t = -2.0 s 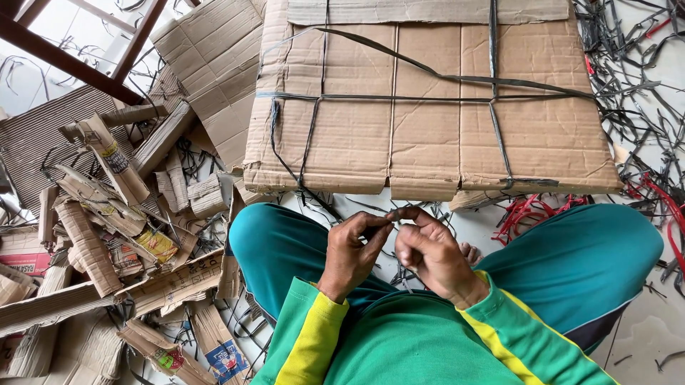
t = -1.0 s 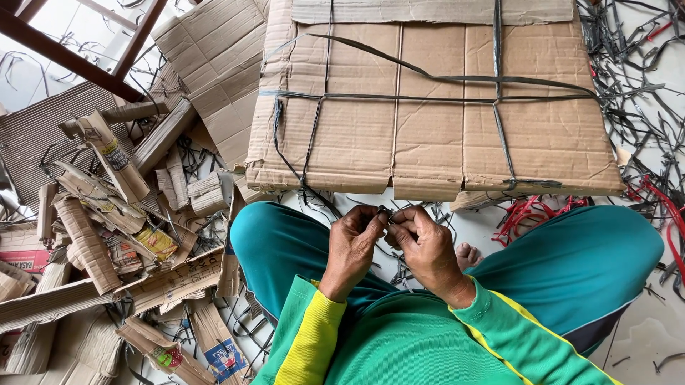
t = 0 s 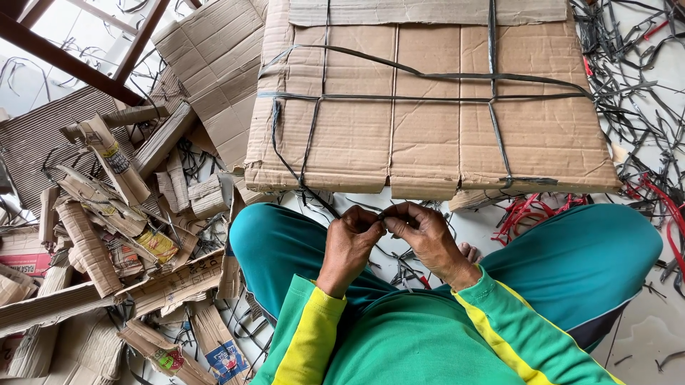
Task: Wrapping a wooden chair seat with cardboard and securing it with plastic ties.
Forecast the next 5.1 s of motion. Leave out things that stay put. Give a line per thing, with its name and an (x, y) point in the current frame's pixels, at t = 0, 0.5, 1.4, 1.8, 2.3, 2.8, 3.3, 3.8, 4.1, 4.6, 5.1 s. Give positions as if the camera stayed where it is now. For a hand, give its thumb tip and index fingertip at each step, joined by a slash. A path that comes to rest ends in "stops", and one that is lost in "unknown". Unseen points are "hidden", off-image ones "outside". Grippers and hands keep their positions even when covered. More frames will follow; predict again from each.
left hand: (385, 226)/(382, 227) (377, 221)/(360, 198) (375, 214)/(361, 199) (374, 213)/(361, 200) (378, 217)/(364, 204) (376, 216)/(363, 201) (381, 219)/(369, 203) (381, 229)/(378, 208) (382, 228)/(379, 209) (383, 227)/(381, 209) (373, 207)/(364, 196)
right hand: (386, 219)/(386, 215) (389, 217)/(387, 214) (389, 219)/(390, 214) (384, 220)/(387, 214) (384, 218)/(388, 217) (386, 219)/(385, 215) (385, 216)/(391, 216) (402, 205)/(401, 213) (406, 193)/(400, 203) (406, 195)/(397, 201) (363, 243)/(367, 203)

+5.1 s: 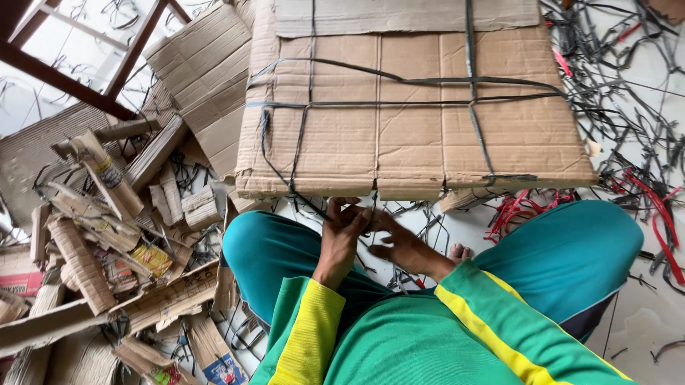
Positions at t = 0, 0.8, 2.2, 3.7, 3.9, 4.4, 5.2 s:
long black plastic tie: (409, 81) (411, 86) (504, 123) (474, 130) (450, 133) (401, 112) (471, 104)
left hand: (368, 210)/(359, 200) (411, 209)/(414, 216) (419, 191)/(428, 196) (441, 189)/(443, 176) (453, 189)/(453, 178) (453, 197)/(445, 186) (630, 114)/(665, 67)
right hand: (360, 246)/(363, 207) (410, 242)/(413, 232) outside outside outside/(680, 158) (556, 152)/(533, 161) outside

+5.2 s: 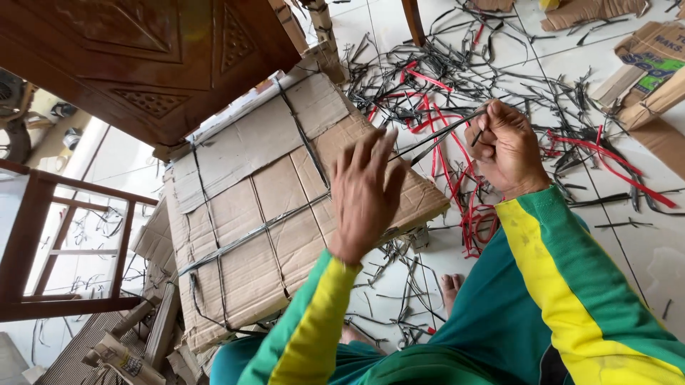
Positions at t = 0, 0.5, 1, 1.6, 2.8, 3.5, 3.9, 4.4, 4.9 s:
long black plastic tie: (308, 204) (307, 207) (298, 210) (297, 209) (296, 190) (288, 170) (282, 167) (274, 171) (274, 164)
left hand: (406, 161)/(398, 127) (430, 142)/(432, 158) (407, 125)/(415, 145) (396, 112)/(409, 117) (197, 275)/(188, 275) (192, 245)/(196, 244) (177, 226)/(175, 226) (372, 106)/(370, 110) (360, 98)/(362, 100)
right hand: (497, 99)/(485, 122) (481, 97)/(471, 118) (447, 129)/(438, 127) (427, 116)/(409, 131) (409, 95)/(406, 106) (401, 80)/(398, 92) (410, 65)/(400, 78) (406, 69)/(395, 80) (451, 39)/(435, 48)

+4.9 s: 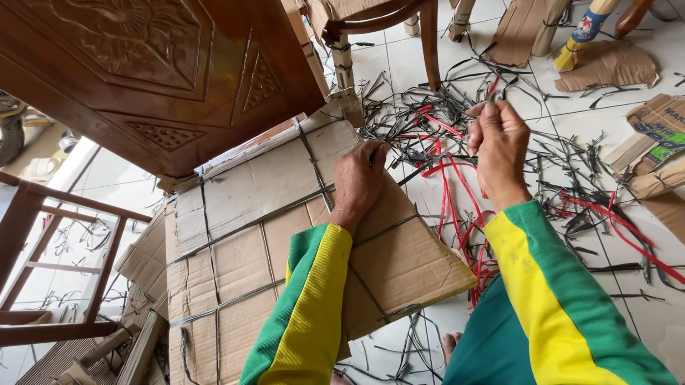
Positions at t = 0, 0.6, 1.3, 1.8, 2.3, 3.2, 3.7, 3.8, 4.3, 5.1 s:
long black plastic tie: (287, 209) (287, 212) (286, 216) (281, 220) stops
left hand: (385, 149)/(386, 149) (406, 164)/(408, 158) (376, 149)/(378, 160) (367, 153)/(372, 165) (359, 151)/(366, 155) (354, 146)/(361, 155) (355, 148)/(362, 154) (355, 147)/(362, 155) stops
right hand: (489, 103)/(470, 109) (514, 66)/(495, 78) (397, 135)/(389, 128) (392, 140)/(395, 142) (387, 153)/(391, 153) (377, 168)/(373, 150) (381, 162)/(372, 156) (383, 163)/(374, 158) (386, 171)/(388, 171) (382, 177)/(383, 170)

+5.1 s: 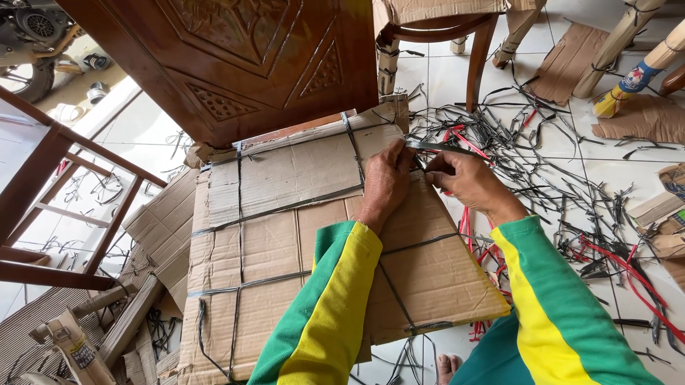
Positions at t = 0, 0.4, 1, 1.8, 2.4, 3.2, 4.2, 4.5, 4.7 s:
left hand: (411, 148)/(413, 158) (409, 144)/(412, 155) (397, 141)/(406, 155) (402, 135)/(412, 156) (399, 137)/(411, 154) (403, 137)/(413, 156) (406, 139)/(412, 158) (403, 138)/(413, 158) (407, 141)/(415, 161)
right hand: (425, 179)/(427, 173) (430, 161)/(431, 160) (434, 181)/(428, 177) (431, 162)/(432, 175) (435, 152)/(434, 164) (420, 157)/(424, 167) (417, 155)/(422, 166) (431, 144)/(430, 148) (431, 145)/(433, 146)

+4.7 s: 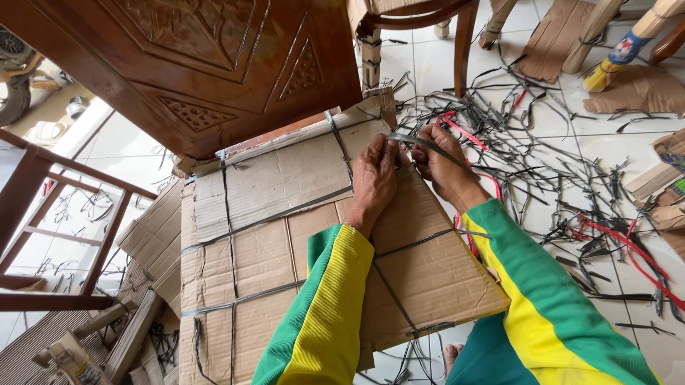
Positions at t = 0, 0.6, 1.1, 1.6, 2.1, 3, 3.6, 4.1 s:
left hand: (393, 138)/(403, 157) (386, 116)/(399, 136) (434, 109)/(431, 117) (410, 162)/(411, 146) (406, 152)/(409, 147) (413, 166)/(404, 142) (410, 163)/(400, 142) (416, 163)/(415, 157)
right hand: (419, 139)/(421, 140) (416, 141)/(417, 148) (424, 139)/(415, 149) (421, 139)/(417, 148) (424, 146)/(427, 146) (417, 147)/(428, 143) (420, 154)/(419, 156) (421, 150)/(418, 157)

